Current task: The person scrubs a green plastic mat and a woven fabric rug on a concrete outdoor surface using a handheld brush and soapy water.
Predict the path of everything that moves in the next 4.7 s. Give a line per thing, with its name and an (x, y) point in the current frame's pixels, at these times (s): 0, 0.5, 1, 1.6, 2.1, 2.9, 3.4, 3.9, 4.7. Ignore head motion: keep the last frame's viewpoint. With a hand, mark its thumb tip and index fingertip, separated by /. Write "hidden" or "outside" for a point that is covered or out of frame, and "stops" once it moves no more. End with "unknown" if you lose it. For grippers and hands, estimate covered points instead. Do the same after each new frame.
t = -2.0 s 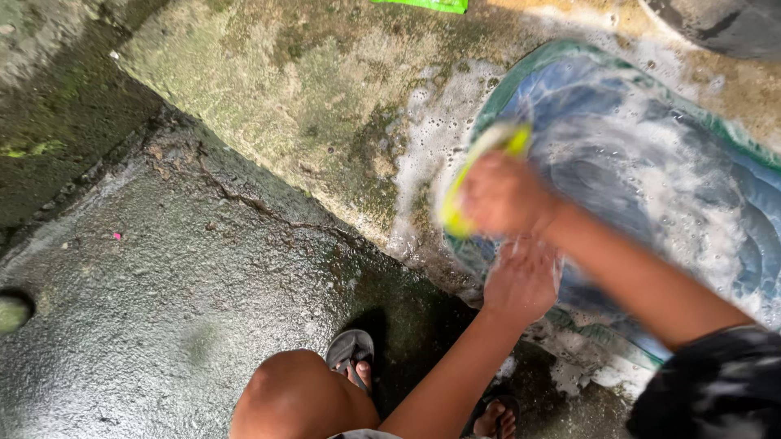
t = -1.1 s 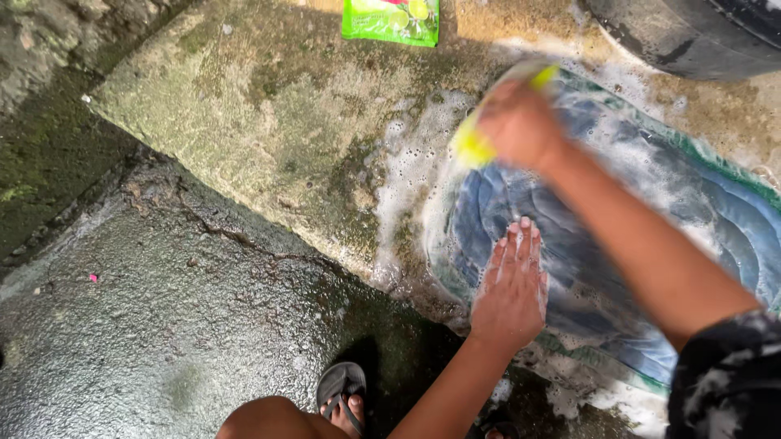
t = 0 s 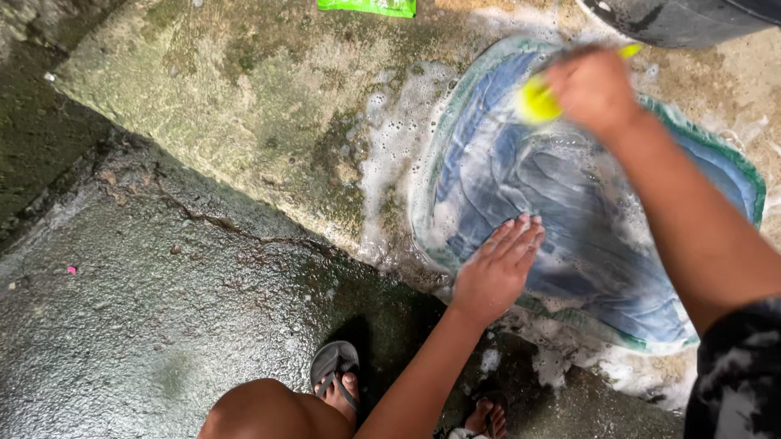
yellow-green scrub brush: (571, 83) (484, 221) (512, 148) (571, 66) (617, 109) (466, 271) (515, 270) (677, 344) (530, 209)
left hand: (531, 263)/(536, 238) (443, 148)/(437, 107) (422, 169)/(441, 116) (438, 158)/(442, 116) (435, 163)/(444, 118) (434, 159)/(441, 119) (445, 154)/(452, 114) (462, 152)/(472, 116) (486, 182)/(506, 140)
right hand: (551, 76)/(542, 89) (470, 252)/(485, 249) (495, 158)/(503, 164) (539, 50)/(535, 67) (576, 98)/(576, 113) (440, 294)/(457, 303) (493, 255)/(496, 264) (709, 315)/(680, 330) (517, 239)/(562, 208)

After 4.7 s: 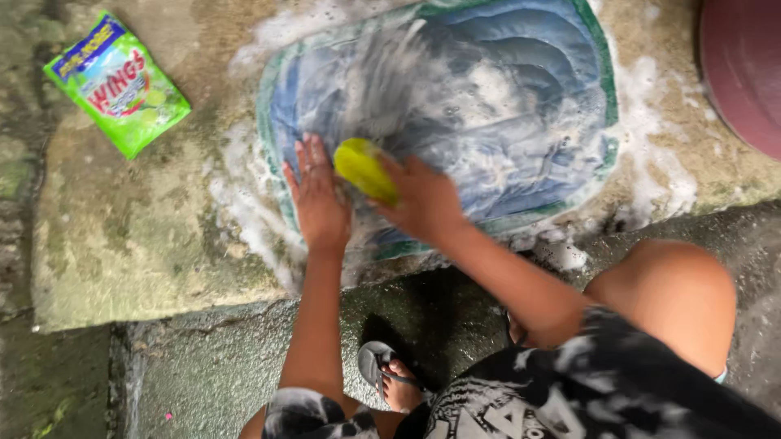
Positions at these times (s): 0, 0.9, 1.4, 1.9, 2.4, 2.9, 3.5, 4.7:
yellow-green scrub brush: (371, 174) (565, 49) (390, 43) (419, 18) (486, 28) (602, 59) (673, 83) (575, 158)
left hand: (334, 177)/(316, 137) (332, 169)/(314, 131) (358, 76)/(330, 43) (370, 66)/(354, 28) (363, 62)/(349, 24) (364, 55)/(353, 17) (394, 69)/(371, 30) (560, 181)/(535, 120)
right hand: (383, 204)/(394, 152) (538, 82)/(577, 47) (400, 77)/(422, 34) (430, 56)/(457, 15) (491, 72)/(526, 36) (573, 96)/(620, 74) (654, 110)/(699, 89) (577, 117)/(583, 127)

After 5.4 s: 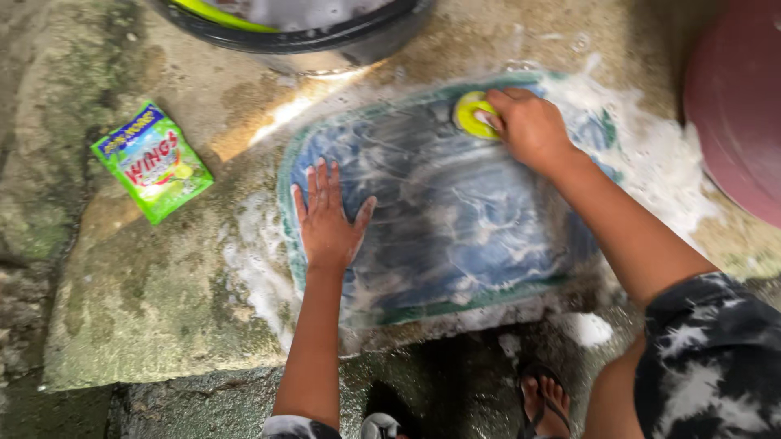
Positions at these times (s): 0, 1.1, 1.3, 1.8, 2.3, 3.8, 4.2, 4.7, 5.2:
yellow-green scrub brush: (494, 117) (552, 150) (465, 174) (542, 198) (547, 229) (366, 133) (547, 88) (357, 134) (429, 123)
left hand: (376, 199)/(336, 162) (342, 191)/(319, 155) (338, 188)/(321, 157) (336, 186)/(317, 155) (339, 189)/(323, 160) (329, 184)/(312, 154) (331, 183)/(315, 151) stops
right hand: (473, 116)/(485, 106) (510, 122)/(523, 154) (440, 156)/(448, 177) (522, 166)/(520, 197) (513, 203)/(511, 229) (363, 172)/(377, 103) (519, 110)/(545, 58) (363, 167)/(358, 110) (434, 161)/(459, 98)

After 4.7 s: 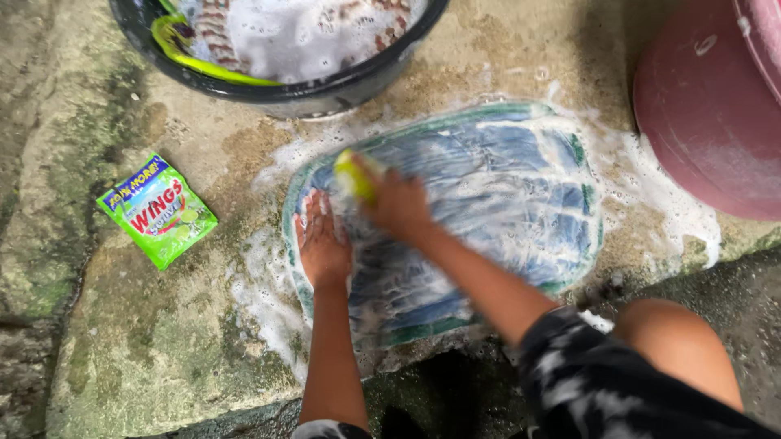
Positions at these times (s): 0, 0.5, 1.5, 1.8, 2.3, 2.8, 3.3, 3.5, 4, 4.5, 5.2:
yellow-green scrub brush: (361, 179) (427, 165) (602, 196) (428, 246) (517, 199) (429, 116) (310, 181) (357, 151) (497, 117) (318, 170) (343, 155)
left hand: (341, 224)/(324, 193) (341, 222)/(323, 194) (346, 227)/(330, 196) (343, 226)/(326, 195) (343, 218)/(326, 192) (335, 220)/(315, 194) (331, 223)/(308, 200) (329, 223)/(308, 200) (333, 222)/(299, 201) (342, 221)/(297, 203) (343, 219)/(314, 198)
right hand: (368, 208)/(361, 159) (434, 197)/(450, 142) (567, 213)/(594, 170) (433, 262)/(440, 220) (508, 216)/(536, 170) (422, 146)/(439, 107) (313, 182)/(318, 164) (366, 139)/(369, 136) (479, 113)/(488, 101) (282, 159)/(298, 166) (305, 154)/(312, 160)

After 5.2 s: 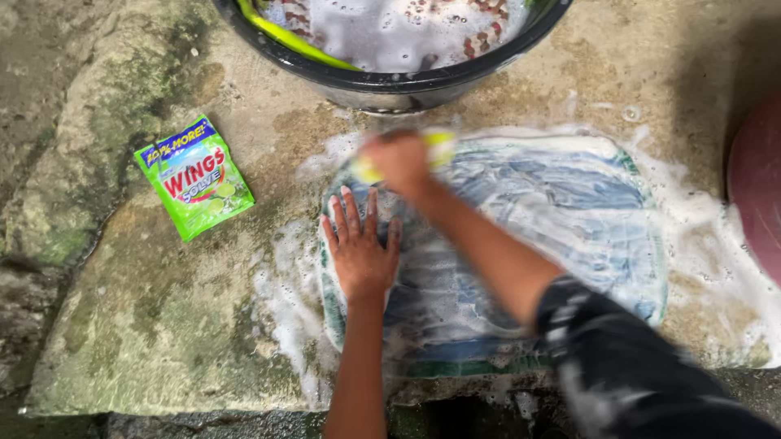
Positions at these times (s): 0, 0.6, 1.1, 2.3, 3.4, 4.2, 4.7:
yellow-green scrub brush: (405, 155) (518, 154) (627, 160) (554, 164) (536, 212) (641, 243) (608, 258)
right hand: (367, 145)/(371, 152) (497, 133)/(502, 156) (608, 122)/(603, 151) (564, 137)/(562, 159) (548, 187)/(549, 200) (616, 223)/(609, 241) (590, 243)/(590, 251)

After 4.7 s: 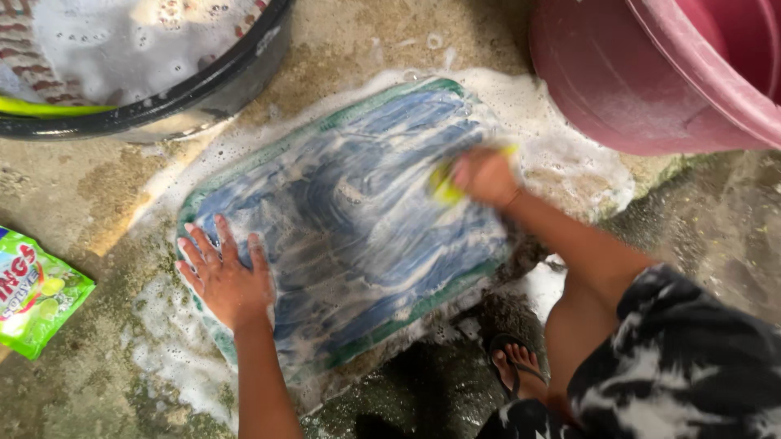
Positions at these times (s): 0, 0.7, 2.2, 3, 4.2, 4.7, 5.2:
yellow-green scrub brush: (470, 173) (577, 195) (462, 195) (441, 283) (460, 265) (312, 358) (379, 293)
left hand: (252, 237)/(216, 215) (252, 239)/(222, 217) (369, 270)/(343, 240) (362, 271)/(340, 242) (254, 376)/(243, 348) (281, 353)/(258, 336) (404, 269)/(382, 268)
right hand: (449, 167)/(455, 174) (535, 170)/(546, 188) (432, 194)/(446, 198) (419, 292)/(423, 294) (440, 245)/(446, 264) (353, 303)/(353, 305) (406, 250)/(403, 225)

